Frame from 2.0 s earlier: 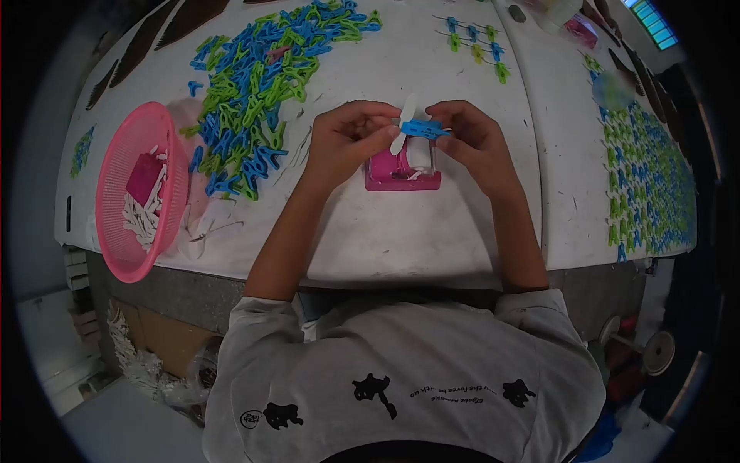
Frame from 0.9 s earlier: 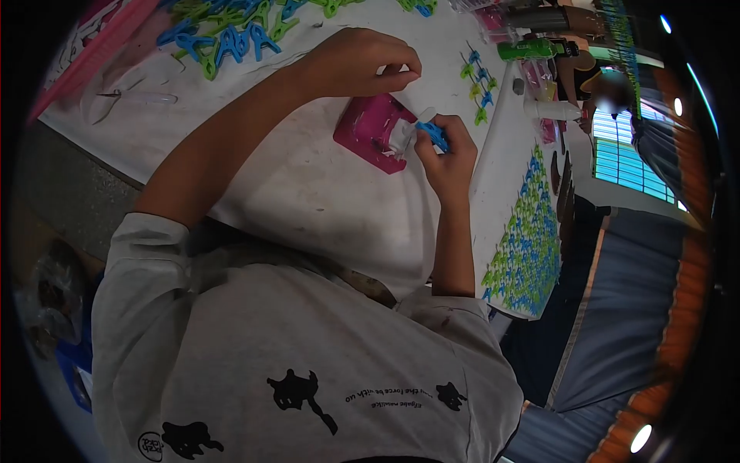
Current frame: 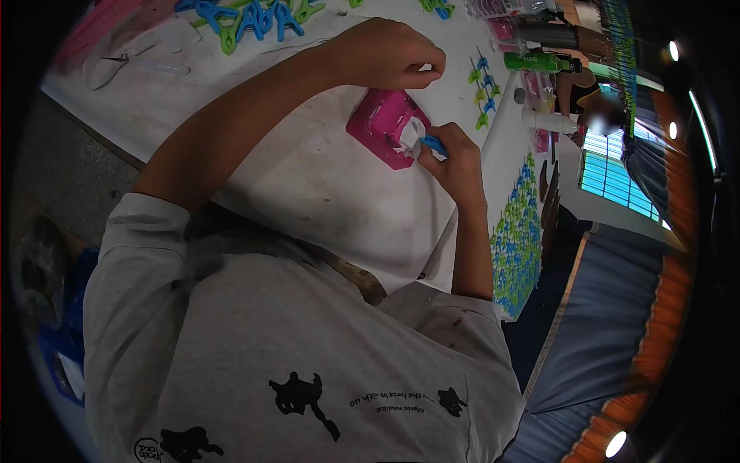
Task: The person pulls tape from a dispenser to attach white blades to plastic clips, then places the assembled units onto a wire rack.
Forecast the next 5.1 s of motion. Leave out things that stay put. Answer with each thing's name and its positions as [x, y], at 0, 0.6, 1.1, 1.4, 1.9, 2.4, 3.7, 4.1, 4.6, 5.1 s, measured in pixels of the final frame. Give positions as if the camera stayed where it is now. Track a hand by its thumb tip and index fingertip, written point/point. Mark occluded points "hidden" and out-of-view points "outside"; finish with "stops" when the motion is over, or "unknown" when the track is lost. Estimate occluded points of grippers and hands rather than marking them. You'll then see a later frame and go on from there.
blue plastic clip: [434, 145] [440, 150] [533, 174] [550, 191] [508, 145] [480, 109] [479, 104] stops
flat white blade: [416, 141] [424, 147] [527, 170] [550, 189] [503, 138] [478, 101] [482, 100] stops
left hand: [429, 75]/[427, 72] [425, 73]/[426, 70] [420, 69]/[427, 65] [416, 69]/[424, 65] [419, 67]/[422, 62] [420, 65]/[425, 62] [410, 66]/[410, 62] [408, 67]/[408, 63] [412, 69]/[412, 65] [413, 69]/[414, 66]
right hand: [424, 147]/[431, 134] [439, 158]/[441, 145] [503, 176]/[525, 155] [529, 201]/[534, 171] [485, 153]/[501, 136] [468, 105]/[474, 109] [461, 104]/[463, 111] [463, 102]/[464, 109] stops

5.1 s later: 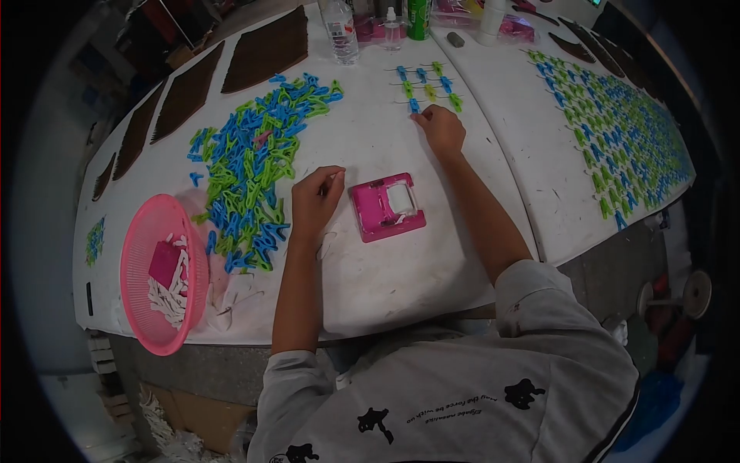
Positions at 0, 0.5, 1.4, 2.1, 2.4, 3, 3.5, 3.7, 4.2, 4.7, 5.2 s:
flat white blade: hidden [310, 189] [347, 178] [395, 194] [394, 197] hidden hidden hidden [389, 198] stops
left hand: [340, 176]/[341, 173] [314, 193]/[304, 186] [340, 182]/[339, 175] [383, 199]/[387, 189] [389, 203]/[383, 192] [391, 203]/[391, 191] [390, 203]/[389, 193] [390, 204]/[390, 195] [380, 204]/[383, 192] [375, 208]/[377, 200] [377, 210]/[377, 204]
right hand: [413, 118]/[426, 118] [423, 127]/[431, 129] [413, 196]/[404, 165] [408, 200]/[396, 178] [406, 200]/[398, 191] [400, 202]/[394, 194] [399, 205]/[392, 194] [400, 204]/[394, 193] [402, 204]/[394, 196] stops

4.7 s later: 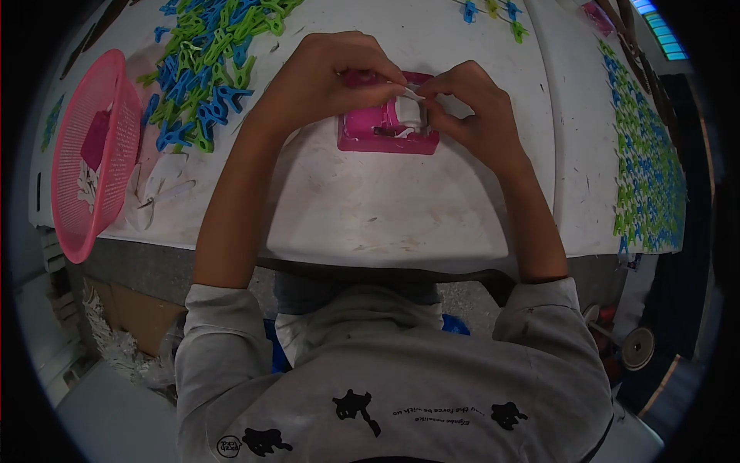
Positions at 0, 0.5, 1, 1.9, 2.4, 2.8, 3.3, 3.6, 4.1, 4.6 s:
flat white blade: [410, 93] [415, 96] [419, 100] [436, 93] [405, 45] [281, 3] [260, 6] [257, 13] [251, 4] [254, 13]
green plastic clip: hidden hidden hidden hidden hidden hidden [276, 54] [285, 57] [286, 65] [292, 67]
left hand: [392, 93]/[401, 81] [392, 97]/[396, 89] [398, 102]/[401, 93] [413, 102]/[414, 87] [400, 54]/[395, 36] [283, 7]/[277, 8] [258, 9]/[263, 16] [260, 11]/[263, 20] [253, 7]/[259, 15] [257, 16]/[263, 23]
right hand: [430, 107]/[422, 89] [436, 107]/[428, 92] [440, 110]/[431, 95] [443, 93]/[446, 60] [468, 122]/[577, 61] [486, 74]/[549, 39] [487, 71]/[544, 35] [484, 71]/[538, 33] [486, 58]/[531, 27] [479, 57]/[518, 28]

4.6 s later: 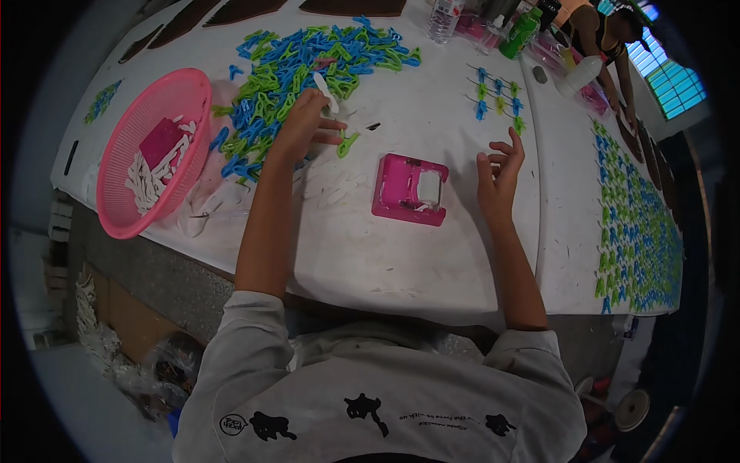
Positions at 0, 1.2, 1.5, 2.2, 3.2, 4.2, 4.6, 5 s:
flat white blade: [326, 93] [342, 80] [400, 124] [420, 133] [423, 141] [437, 157] [442, 157] [445, 157]
green plastic clip: [347, 144] [383, 144] [448, 174] [484, 160] [486, 156] [460, 164] stops
left hand: [329, 96]/[330, 102] [344, 86]/[356, 86] [396, 120]/[421, 117] [414, 139]/[412, 139] [419, 149]/[417, 148] [429, 158]/[433, 146] [432, 163]/[437, 150] [432, 164]/[438, 150]
right hand: [480, 154]/[511, 130] [475, 158]/[503, 129] [423, 192]/[441, 145] [477, 168]/[503, 141] [478, 165]/[498, 148] [463, 172]/[468, 165] stops

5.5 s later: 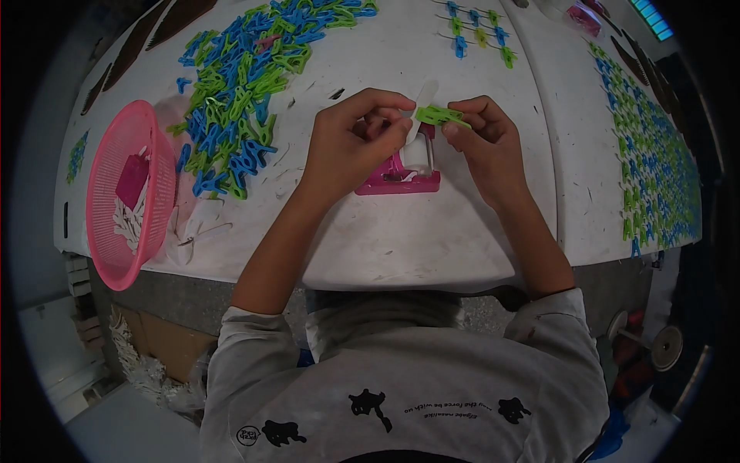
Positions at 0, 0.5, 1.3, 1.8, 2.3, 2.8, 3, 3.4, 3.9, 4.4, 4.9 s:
flat white blade: [420, 113] [423, 118] [424, 101] [410, 126] [405, 139] [413, 139] [413, 139] [431, 143] [437, 144] [495, 61] [494, 57]
green plastic clip: [441, 116] [442, 120] [432, 103] [429, 125] [424, 134] [431, 139] [433, 141] [448, 144] [455, 144] [506, 60] [501, 63]
left hand: [404, 125]/[408, 106] [407, 130]/[411, 111] [372, 107]/[376, 98] [374, 113]/[380, 97] [371, 114]/[381, 100] [375, 115]/[379, 101] stops
right hand: [444, 127]/[447, 109] [443, 128]/[446, 111] [429, 114]/[426, 100] [418, 133]/[417, 113] [418, 142]/[411, 123] [429, 145]/[419, 129] [431, 147]/[421, 132] [448, 152]/[440, 136] [459, 150]/[450, 135] [502, 59]/[499, 61] [500, 63]/[500, 66]

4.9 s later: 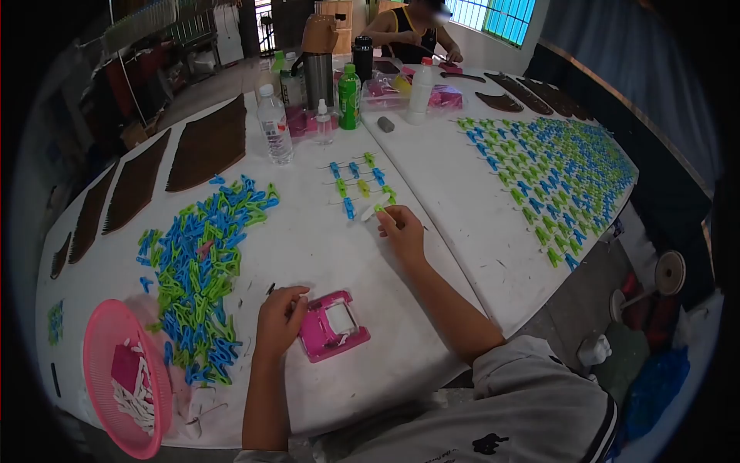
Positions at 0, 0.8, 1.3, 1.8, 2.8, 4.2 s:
right hand: [379, 212]/[382, 212] [379, 225]/[389, 225] [377, 225]/[387, 224] [375, 225]/[387, 227] [384, 231]/[393, 230] [382, 230]/[393, 228]

